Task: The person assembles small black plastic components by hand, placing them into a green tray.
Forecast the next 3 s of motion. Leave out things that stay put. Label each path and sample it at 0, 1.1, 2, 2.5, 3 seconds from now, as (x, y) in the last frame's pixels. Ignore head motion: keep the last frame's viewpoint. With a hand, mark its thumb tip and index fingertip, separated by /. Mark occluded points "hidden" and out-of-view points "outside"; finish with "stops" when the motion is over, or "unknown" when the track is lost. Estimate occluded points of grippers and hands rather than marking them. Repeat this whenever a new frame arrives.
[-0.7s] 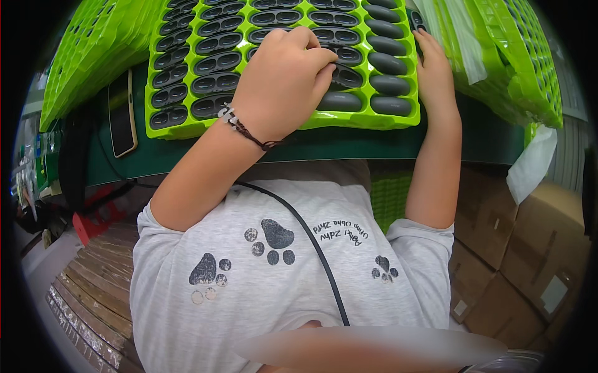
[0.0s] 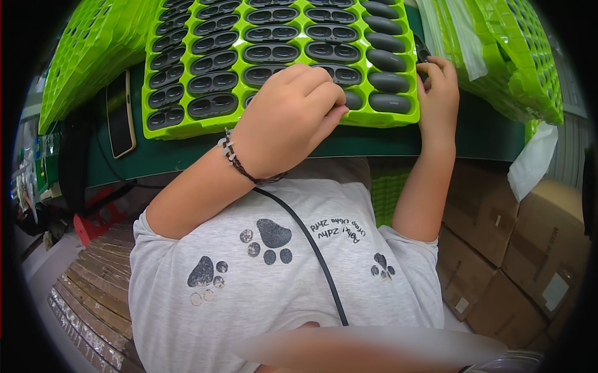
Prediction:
smooth black oval case shell: (349, 100) (352, 110) (338, 92) (341, 104) (335, 111)
black molded earbud case insert: (423, 62) (399, 98) (378, 107) (359, 108) (349, 118)
left hand: (337, 114)/(344, 96) (353, 121)/(371, 89) (338, 105)/(341, 69) (337, 113)/(351, 93) (339, 110)/(344, 97)
right hand: (415, 76)/(419, 71) (427, 109)/(413, 85) (379, 111)/(387, 88) (354, 112)/(363, 96) (355, 119)/(357, 107)

